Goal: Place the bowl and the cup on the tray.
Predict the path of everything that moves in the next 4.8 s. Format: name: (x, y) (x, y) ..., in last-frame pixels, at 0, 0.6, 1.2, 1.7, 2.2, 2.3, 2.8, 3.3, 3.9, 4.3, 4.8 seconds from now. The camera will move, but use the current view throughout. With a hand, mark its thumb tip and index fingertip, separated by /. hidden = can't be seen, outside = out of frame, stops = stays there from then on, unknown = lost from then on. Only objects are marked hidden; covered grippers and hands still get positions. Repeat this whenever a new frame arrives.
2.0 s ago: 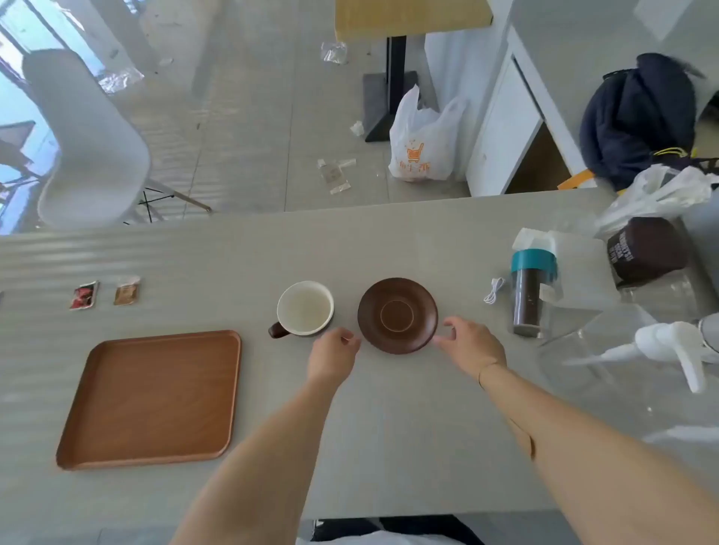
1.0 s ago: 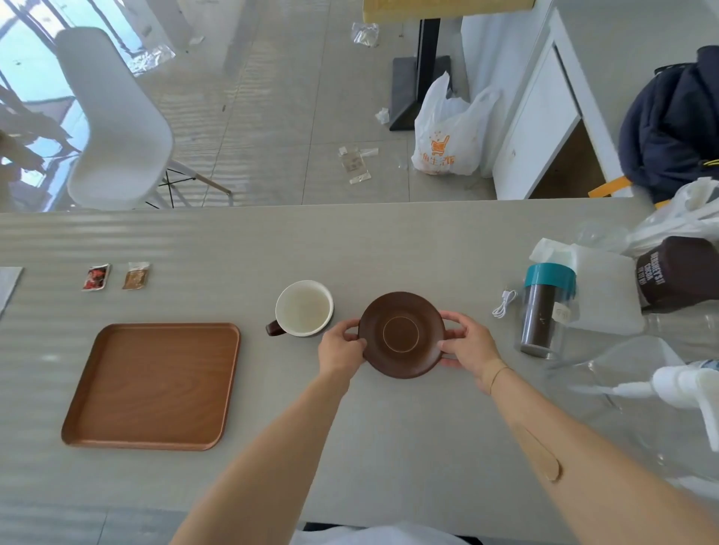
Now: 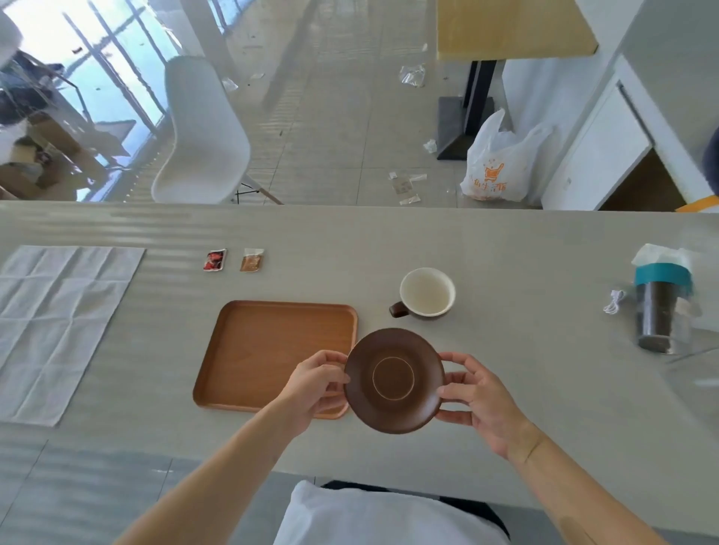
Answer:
brown saucer (shallow bowl): (393, 380) (330, 372) (321, 364) (320, 358) (321, 357) (320, 357) (322, 375) stops
brown cup with white interior: (426, 293) (426, 293) (426, 293) (426, 293) (426, 293) (426, 293) (426, 293) (431, 293) (410, 296) (337, 320) (311, 346)
left hand: (346, 384)/(350, 366) (290, 370)/(296, 355) (281, 364)/(288, 347) (281, 359)/(287, 341) (282, 356)/(287, 339) (282, 350)/(285, 333) (371, 321)/(371, 315) (404, 307)/(402, 313) (376, 306)/(374, 315) (304, 332)/(304, 341) (280, 354)/(273, 364)
right hand: (437, 393)/(434, 361) (365, 383)/(366, 355) (355, 375)/(357, 347) (355, 367)/(357, 340) (356, 363)/(359, 344) (361, 363)/(364, 350) (395, 383)/(416, 354) stops

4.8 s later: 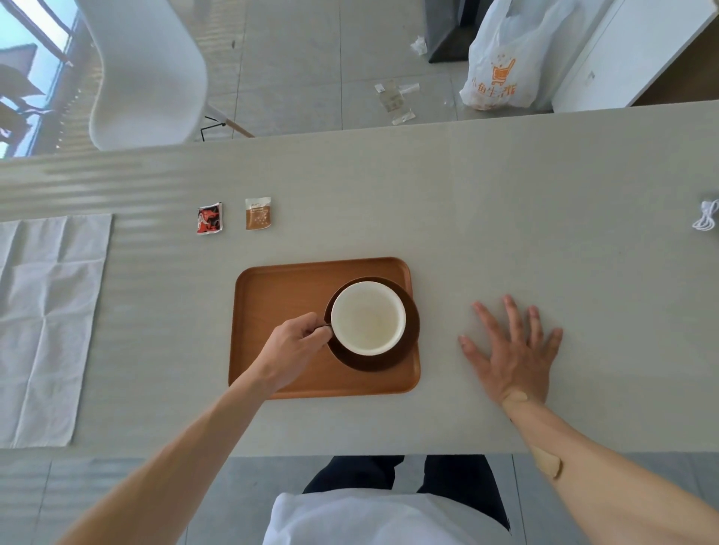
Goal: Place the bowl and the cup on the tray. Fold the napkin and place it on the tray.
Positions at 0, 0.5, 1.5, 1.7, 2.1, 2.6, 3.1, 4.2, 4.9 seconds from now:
left hand: (327, 330)/(324, 346) (325, 320)/(333, 315) (325, 324)/(328, 313) (324, 327)/(322, 312) (300, 399)/(291, 382) outside outside outside outside
right hand: (465, 336)/(482, 304) (466, 337)/(483, 304) (465, 336)/(482, 303) (464, 336)/(479, 303) (456, 364)/(462, 339) (349, 477)/(343, 452) outside outside (25, 455)/(51, 410)

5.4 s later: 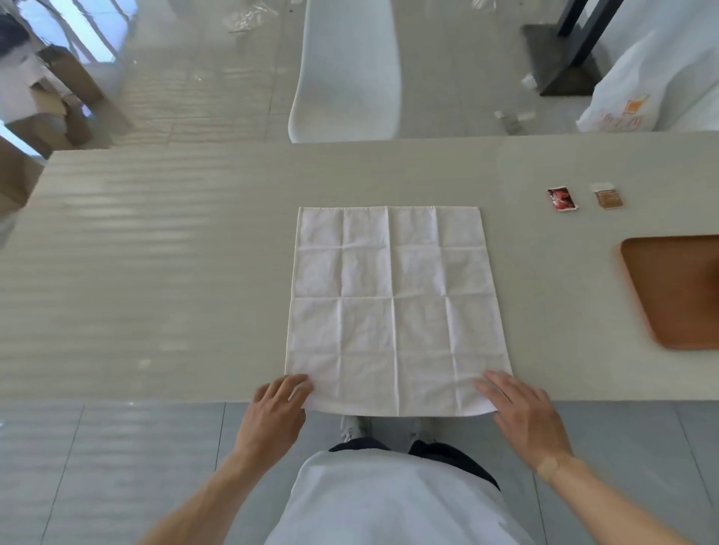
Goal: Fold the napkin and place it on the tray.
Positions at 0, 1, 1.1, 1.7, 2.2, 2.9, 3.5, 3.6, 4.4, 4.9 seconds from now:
white cloth napkin: (393, 299) (394, 291) (394, 286) (392, 272) (391, 267) (395, 333) stops
left hand: (294, 417)/(309, 394) (285, 284)/(290, 283) (286, 264)/(292, 263) (300, 222)/(299, 224) (350, 279)/(346, 253) (350, 379)/(341, 345) (363, 362)/(354, 331) (334, 363)/(324, 331) (385, 324)/(381, 296) (376, 307)/(372, 279)
right hand: (513, 427)/(487, 392) (500, 296)/(504, 293) (498, 274)/(503, 269) (482, 231)/(482, 230) (433, 278)/(441, 251) (443, 379)/(452, 338) (443, 359)/(455, 326) (462, 360)/(477, 329) (414, 326)/(422, 294) (420, 310)/(428, 284)

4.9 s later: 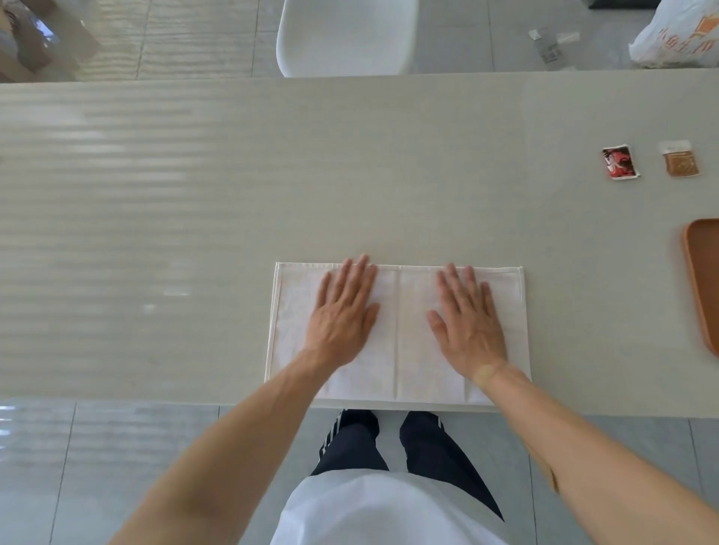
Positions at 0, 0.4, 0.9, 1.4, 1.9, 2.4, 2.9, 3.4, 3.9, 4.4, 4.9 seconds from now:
white cloth napkin: (397, 333) (397, 333) (397, 333) (401, 343) (400, 344) (417, 354) (484, 356) (473, 339) (466, 335) stops
left hand: (376, 301)/(372, 265) (337, 290)/(328, 256) (293, 301)/(257, 277) (297, 332)/(273, 321) (299, 342)/(282, 336) (312, 317)/(309, 324) (477, 320)/(467, 306) (529, 333)/(520, 320) (543, 334)/(520, 318) (470, 369)/(466, 340) (433, 369)/(413, 328)
right hand: (429, 307)/(441, 272) (461, 295)/(479, 261) (484, 323)/(505, 285) (506, 375)/(523, 331) (501, 371)/(525, 332) (560, 372)/(579, 335) (569, 371)/(605, 333) (566, 375)/(598, 330) (566, 374)/(602, 328) (531, 360)/(547, 317) (489, 371)/(501, 329)

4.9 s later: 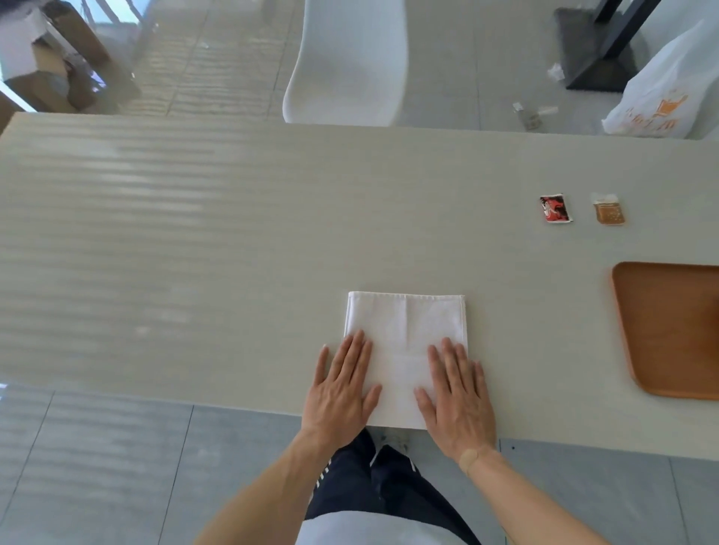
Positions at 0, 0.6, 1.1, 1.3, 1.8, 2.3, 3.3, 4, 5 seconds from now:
white cloth napkin: (404, 358) (404, 358) (404, 358) (404, 358) (404, 358) (404, 358) (407, 357) (414, 380) (404, 390)
left hand: (373, 381)/(358, 342) (399, 332)/(396, 298) (370, 318)/(359, 283) (368, 318)/(356, 283) (373, 380)/(367, 342) (352, 349)/(349, 334) (361, 300)/(362, 293) (356, 349)/(360, 345) (353, 427)/(349, 408)
right hand: (425, 388)/(440, 349) (416, 333)/(424, 299) (436, 325)/(452, 293) (435, 327)/(455, 294) (435, 383)/(453, 346) (452, 354)/(454, 334) (446, 318)/(439, 290) (476, 356)/(471, 352) (455, 442)/(458, 429)

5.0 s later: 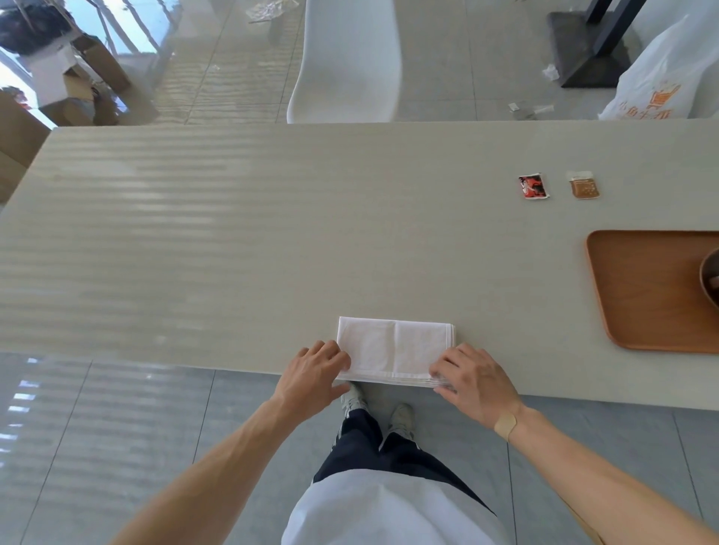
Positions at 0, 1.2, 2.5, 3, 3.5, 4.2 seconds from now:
white cloth napkin: (394, 352) (387, 327) stops
left hand: (348, 385)/(345, 368) (383, 321)/(375, 292) (382, 317)/(378, 292) (352, 322)/(344, 294) (350, 325)/(340, 298) (341, 332)/(334, 324)
right hand: (441, 395)/(442, 383) (394, 320)/(400, 293) (391, 322)/(396, 296) (412, 320)/(422, 289) (434, 335)/(443, 296) (433, 334)/(441, 296)

